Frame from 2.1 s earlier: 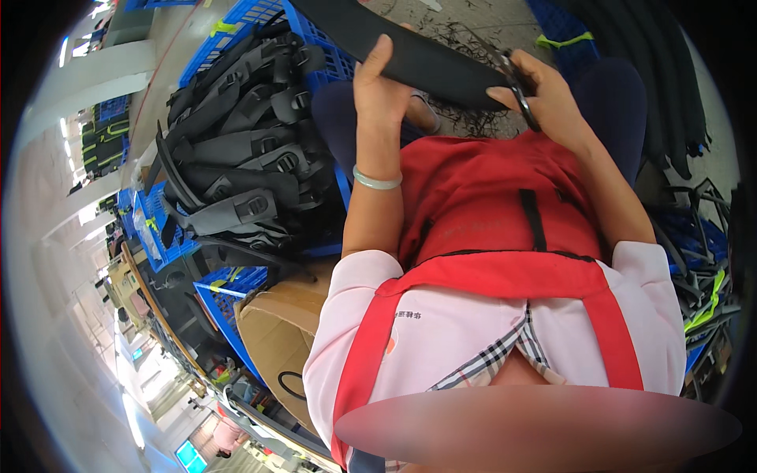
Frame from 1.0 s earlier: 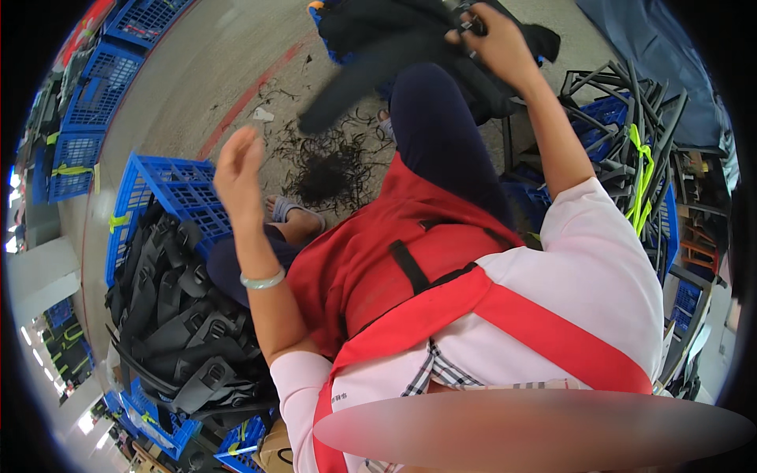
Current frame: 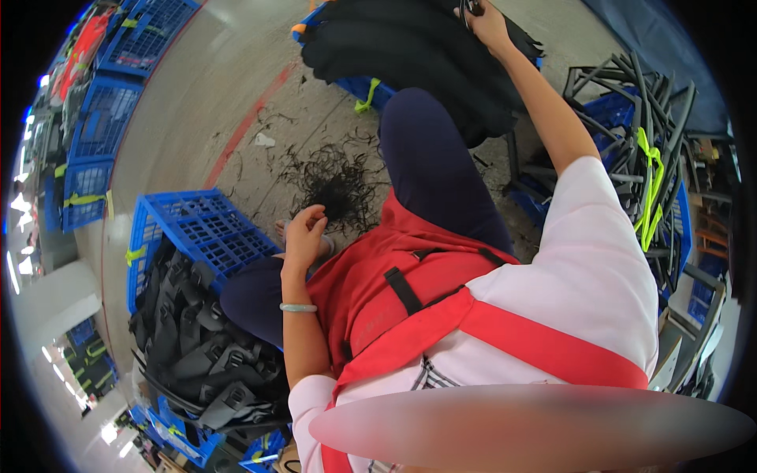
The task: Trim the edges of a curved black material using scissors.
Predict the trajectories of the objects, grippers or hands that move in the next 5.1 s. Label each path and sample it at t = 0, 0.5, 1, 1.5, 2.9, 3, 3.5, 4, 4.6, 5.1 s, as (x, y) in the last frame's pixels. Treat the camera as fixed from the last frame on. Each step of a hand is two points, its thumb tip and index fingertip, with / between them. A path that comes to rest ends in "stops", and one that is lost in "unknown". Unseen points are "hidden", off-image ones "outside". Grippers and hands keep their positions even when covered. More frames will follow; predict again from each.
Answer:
curved black padded strap: hidden hidden hidden (160, 388) (169, 346) (165, 324) (206, 248) (212, 230) (217, 250) (230, 248)
black-handled scissors: (466, 9) (319, 162) (338, 136) (340, 143) (325, 179) (327, 172) (252, 212) (270, 204) (278, 212) (273, 225)
left hand: (324, 218)/(322, 206) (293, 230)/(290, 219) (254, 251)/(251, 244) (181, 376)/(168, 393) (170, 341)/(161, 366) (161, 335)/(154, 352) (185, 258)/(175, 247) (260, 232)/(252, 219) (200, 252)/(194, 244) (213, 249)/(205, 241)
right hand: (458, 9)/(472, 6) (342, 164)/(324, 150) (356, 143)/(337, 130) (356, 139)/(340, 133) (351, 169)/(336, 161) (342, 169)/(330, 160) (253, 244)/(262, 231) (274, 237)/(277, 217) (284, 243)/(289, 218) (286, 258)/(276, 213)

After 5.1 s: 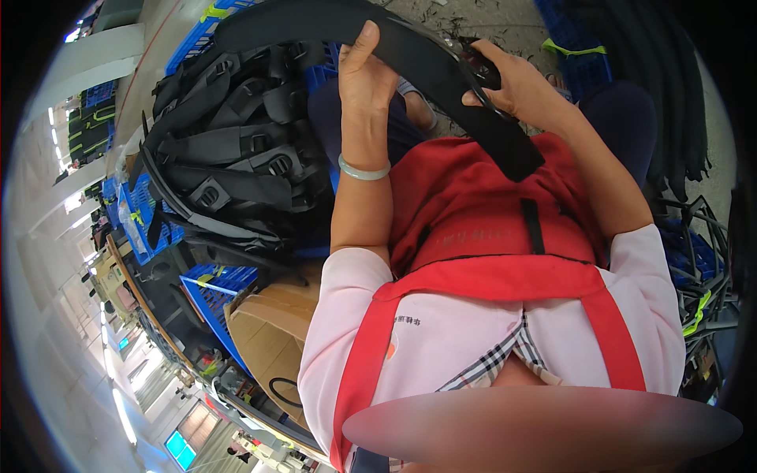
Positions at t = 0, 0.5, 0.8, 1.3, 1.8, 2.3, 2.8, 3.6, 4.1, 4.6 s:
curved black padded strap: (396, 43) (396, 45) (392, 47) (399, 48) (404, 48) (406, 46) (411, 49) (411, 50) (397, 42) (418, 54)
left hand: (375, 28)/(368, 15) (383, 35)/(374, 18) (380, 35)/(370, 20) (390, 35)/(384, 21) (411, 44)/(402, 30) (399, 33)/(390, 19) (407, 36)/(398, 22) (406, 41)/(396, 25) (392, 34)/(379, 19) (403, 37)/(390, 24)
right hand: (460, 101)/(471, 55) (456, 96)/(468, 67) (457, 106)/(467, 65) (454, 97)/(470, 66) (459, 84)/(476, 60) (454, 93)/(468, 48) (458, 85)/(474, 61) (453, 95)/(466, 64) (459, 91)/(474, 61) (460, 94)/(472, 62)

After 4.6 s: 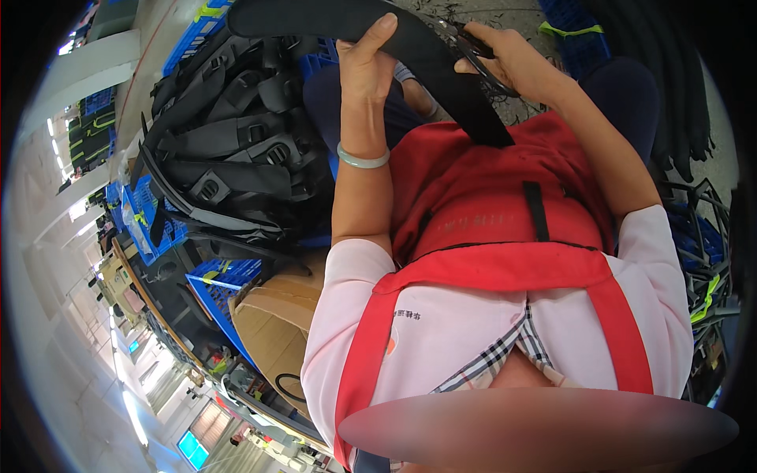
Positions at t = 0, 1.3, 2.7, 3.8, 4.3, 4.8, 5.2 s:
curved black padded strap: (408, 35) (420, 46) (431, 51) (441, 50) (442, 54) (447, 56) (414, 50)
black-handled scissors: (466, 44) (464, 41) (465, 44) (466, 37) (463, 35) (464, 32) (491, 39)
left hand: (391, 19)/(377, 8) (381, 30)/(367, 14) (396, 24)/(384, 11) (386, 20)/(374, 8) (390, 21)/(378, 6) (402, 20)/(392, 7) (320, 22)/(319, 12)
right hand: (453, 73)/(465, 42) (450, 67)/(462, 40) (456, 72)/(461, 36) (454, 69)/(462, 27) (454, 67)/(460, 31) (449, 57)/(475, 37) (461, 45)/(470, 47)

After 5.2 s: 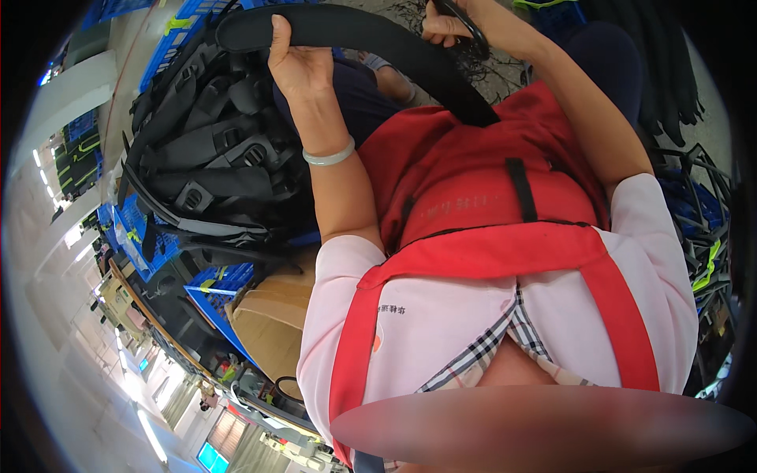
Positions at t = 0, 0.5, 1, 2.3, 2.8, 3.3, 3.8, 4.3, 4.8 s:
curved black padded strap: (378, 35) (418, 21) outside (449, 95) (468, 103) (507, 124) (519, 143) (528, 149) (508, 56)
black-handled scissors: (455, 14) outside hidden (533, 77) (558, 85) (592, 108) (611, 114) (608, 114) (642, 82)
left hand: (280, 20)/(278, 11) (389, 5)/outside outside (461, 61)/(459, 49) (493, 77)/(494, 64) (537, 114)/(537, 102) (553, 142)/(555, 129) (561, 153)/(558, 136) (519, 126)/(523, 147)
right hand: (424, 24)/(435, 25) outside outside (525, 123)/(539, 80) (556, 131)/(570, 99) (592, 157)/(606, 117) (621, 169)/(631, 118) (625, 155)/(641, 109) (631, 119)/(662, 97)

